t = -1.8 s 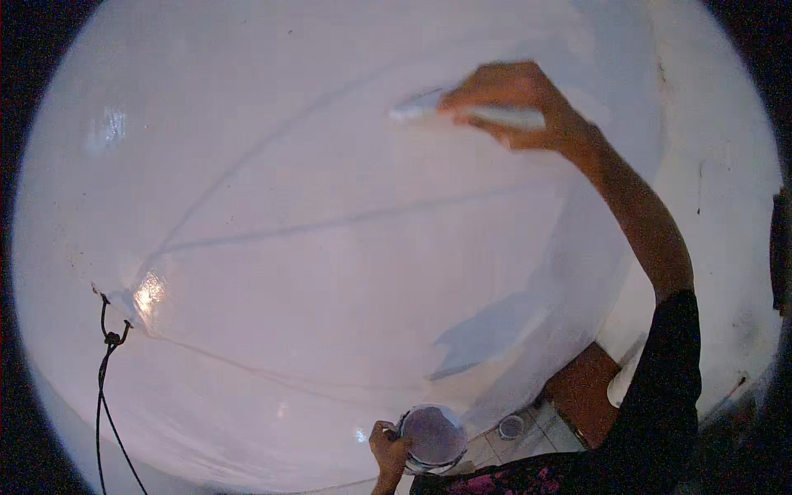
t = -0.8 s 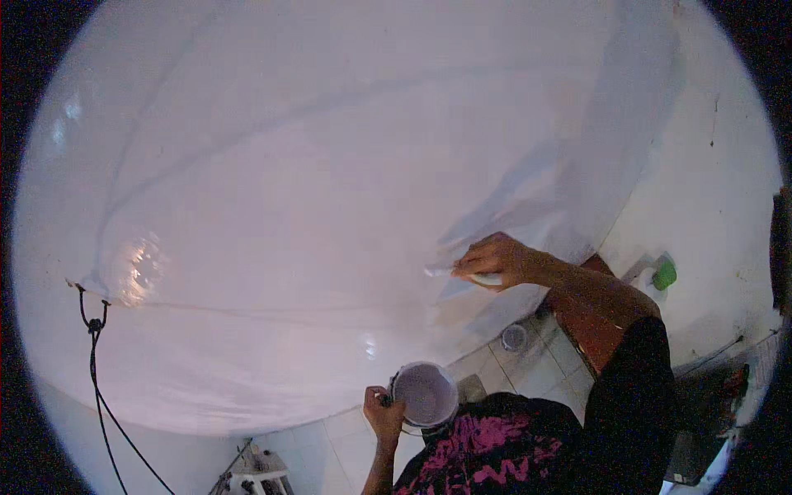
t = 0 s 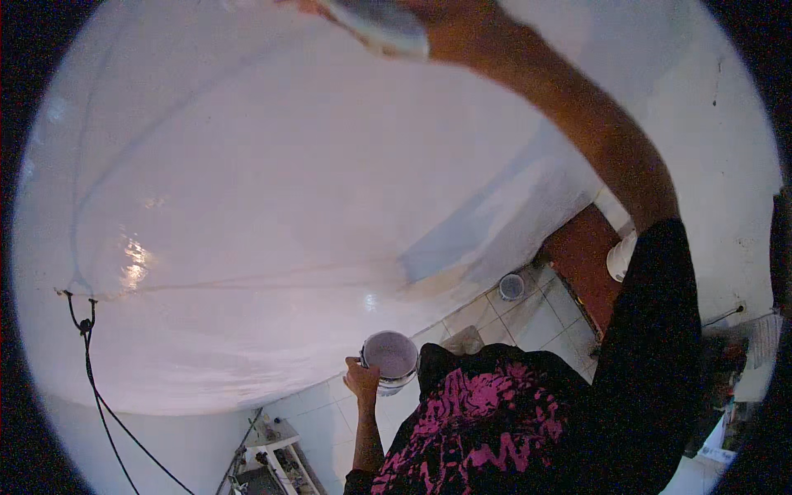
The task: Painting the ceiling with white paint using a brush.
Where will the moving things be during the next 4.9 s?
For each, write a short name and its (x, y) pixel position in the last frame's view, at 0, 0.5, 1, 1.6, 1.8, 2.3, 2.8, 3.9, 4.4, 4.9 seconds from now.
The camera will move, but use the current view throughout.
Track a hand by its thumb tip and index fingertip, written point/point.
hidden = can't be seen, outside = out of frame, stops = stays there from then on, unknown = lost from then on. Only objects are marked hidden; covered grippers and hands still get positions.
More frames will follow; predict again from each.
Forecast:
wide white paintbrush: (371, 22) (422, 248) (347, 183) (370, 206) (407, 252) (384, 226) hidden (435, 166) outside (451, 190)
left hand: (373, 370)/(358, 362) (363, 378)/(349, 370) (358, 372)/(347, 365) (359, 369)/(347, 362) (358, 372)/(345, 367) (356, 365)/(345, 361) (361, 362)/(348, 357) (362, 354)/(351, 351) (365, 357)/(352, 353) (363, 361)/(352, 358)
right hand: (327, 13)/outside (438, 267)/(421, 260) (372, 193)/(352, 189) (393, 238)/(368, 231) (422, 274)/(405, 269) (403, 229)/(383, 229) outside (447, 176)/(433, 168) outside (463, 213)/(455, 207)

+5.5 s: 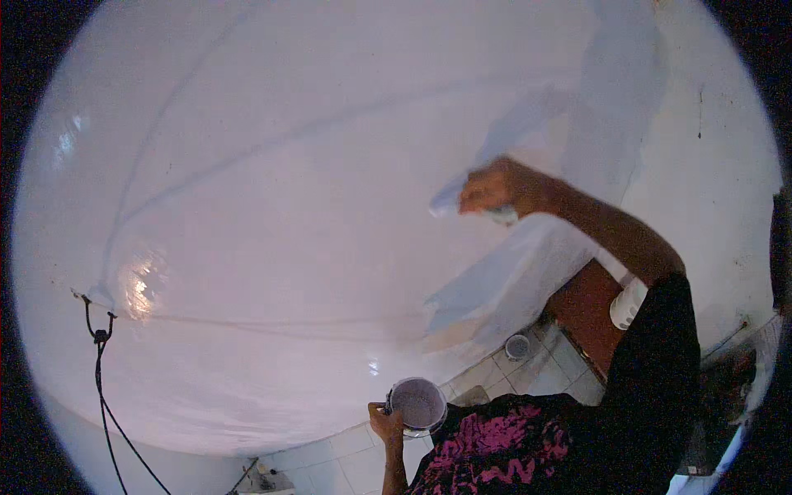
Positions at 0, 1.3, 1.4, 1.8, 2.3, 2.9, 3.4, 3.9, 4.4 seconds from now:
wide white paintbrush: (460, 204) (453, 380) (441, 396) (414, 402) (409, 397) (423, 401) (438, 402) (424, 395) (432, 400)
right hand: (489, 220)/(464, 211) (455, 371)/(457, 369) (444, 388)/(445, 387) (409, 412)/(408, 405) (402, 405)/(410, 398) (421, 395)/(427, 397) (439, 405)/(441, 400) (416, 402)/(418, 392) (428, 403)/(431, 400)

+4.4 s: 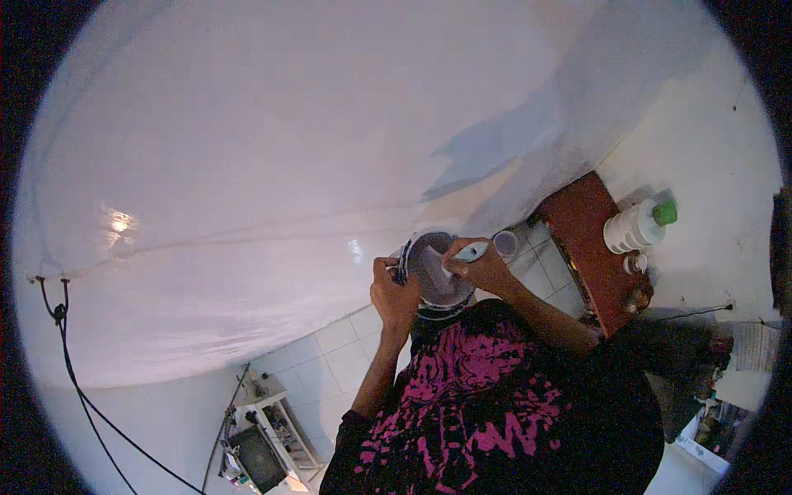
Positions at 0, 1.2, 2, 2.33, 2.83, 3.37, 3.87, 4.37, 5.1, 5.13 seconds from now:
wide white paintbrush: (450, 261) (476, 283) (560, 192) outside (626, 116) outside outside outside hidden hidden
small paint bucket: (437, 272) (446, 273) (446, 278) (445, 264) (452, 275) (436, 273) (457, 268) stops
left hand: (410, 274)/(395, 264) (410, 266)/(396, 251) (413, 268)/(397, 255) (409, 253)/(397, 237) (412, 265)/(400, 246) (407, 264)/(393, 249) (424, 253)/(414, 240) (430, 259)/(417, 243) stops
right hand: (446, 265)/(449, 261) (479, 285)/(485, 284) (584, 201)/(590, 182) outside (633, 106)/(639, 113) outside unknown

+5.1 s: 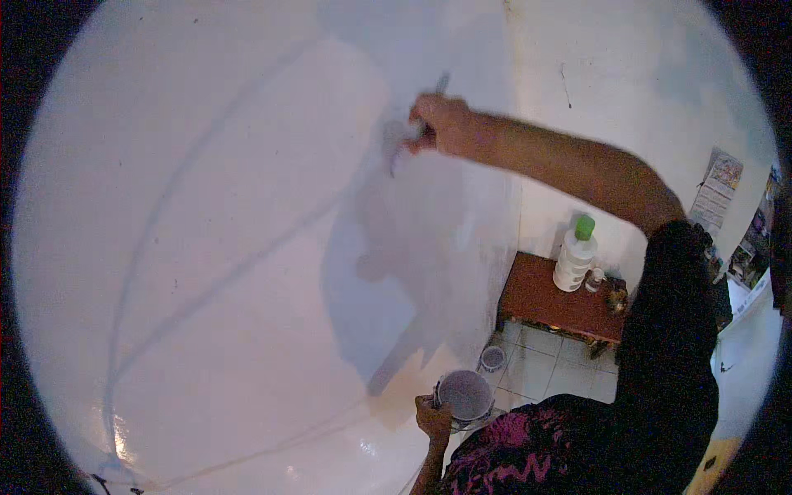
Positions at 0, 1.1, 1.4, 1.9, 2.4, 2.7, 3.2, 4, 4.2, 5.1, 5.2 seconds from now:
wide white paintbrush: (415, 130) (467, 189) (432, 138) (394, 161) (349, 191) (275, 90) (88, 135) hidden hidden (375, 425) (402, 439)
small paint bucket: (464, 397) (469, 392) (472, 389) (473, 389) (463, 398) (459, 398) (453, 413) (431, 442) (428, 440) (414, 459) (412, 457)
left hand: (445, 402)/(431, 400) (452, 399)/(437, 397) (455, 393)/(439, 397) (456, 396)/(441, 402) (447, 406)/(434, 414) (446, 410)/(427, 416) (443, 427)/(425, 434) (418, 451)/(414, 464) (414, 453)/(413, 466) (401, 479)/(388, 484) (399, 479)/(388, 482)
right hand: (411, 150)/(415, 120) (476, 193)/(476, 189) (450, 146)/(439, 135) unknown

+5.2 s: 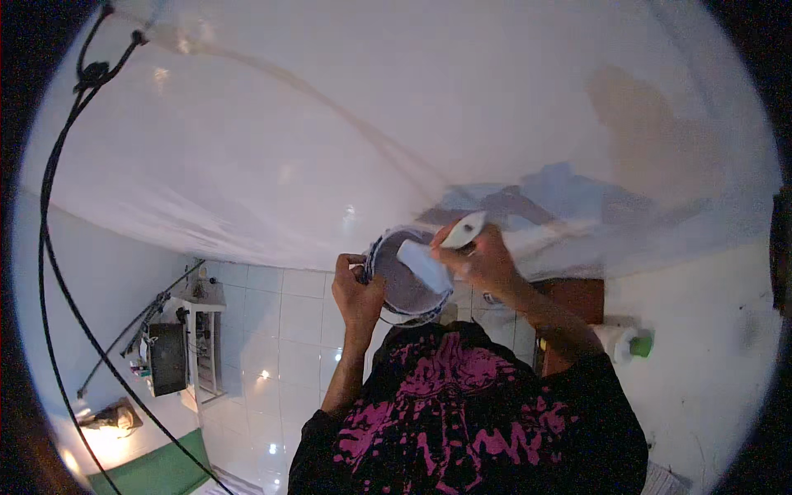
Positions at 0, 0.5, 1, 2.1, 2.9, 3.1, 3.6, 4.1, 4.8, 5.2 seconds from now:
wide white paintbrush: (439, 255) (396, 267) (414, 262) (427, 264) (608, 453) hidden hidden hidden hidden hidden
small paint bucket: (410, 273) (399, 285) (397, 278) (395, 282) (361, 338) (363, 367) (355, 360) (307, 344) (285, 354) (312, 349)
left hand: (376, 274)/(365, 265) (369, 282)/(355, 270) (363, 277)/(351, 265) (360, 272)/(349, 259) (237, 308)/(250, 246) (213, 324)/(226, 249) (199, 314)/(222, 241) (116, 255)/(148, 172) (80, 240)/(116, 139) (164, 271)/(181, 192)
right hand: (438, 251)/(440, 247) (391, 275)/(392, 258) (412, 266)/(417, 260) (435, 267)/(436, 260) (707, 430)/(737, 368) unknown

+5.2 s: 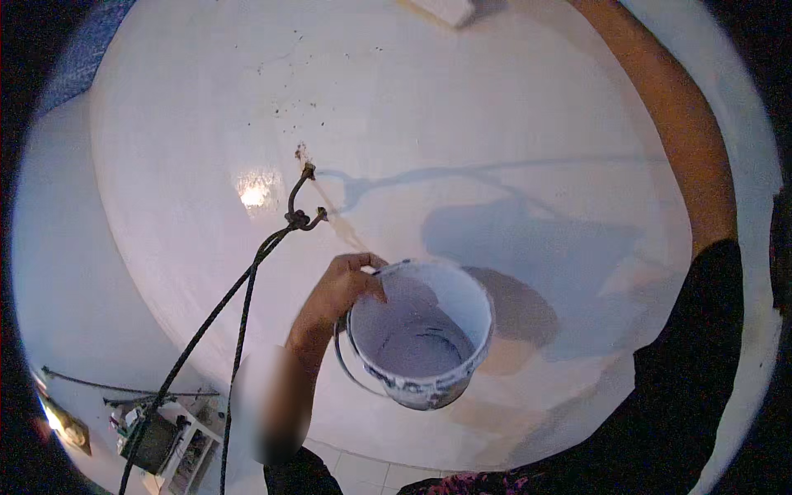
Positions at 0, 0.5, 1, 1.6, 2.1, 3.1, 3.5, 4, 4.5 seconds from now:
wide white paintbrush: (439, 10) (444, 54) (425, 75) (400, 103) hidden hidden (510, 118) (485, 139) (459, 161)
small paint bucket: (420, 330) (415, 372) (422, 378) (412, 392) (407, 394) (411, 398) (414, 399) (412, 406) (414, 409)
left hand: (383, 292)/(389, 277) (384, 346)/(386, 327) (390, 356)/(392, 335) (384, 370)/(385, 350) (379, 375)/(379, 355) (385, 378)/(385, 358) (388, 378)/(389, 359) (385, 387)/(387, 369) (388, 391)/(390, 372)
right hand: outside outside outside (405, 107)/(407, 97) outside unknown

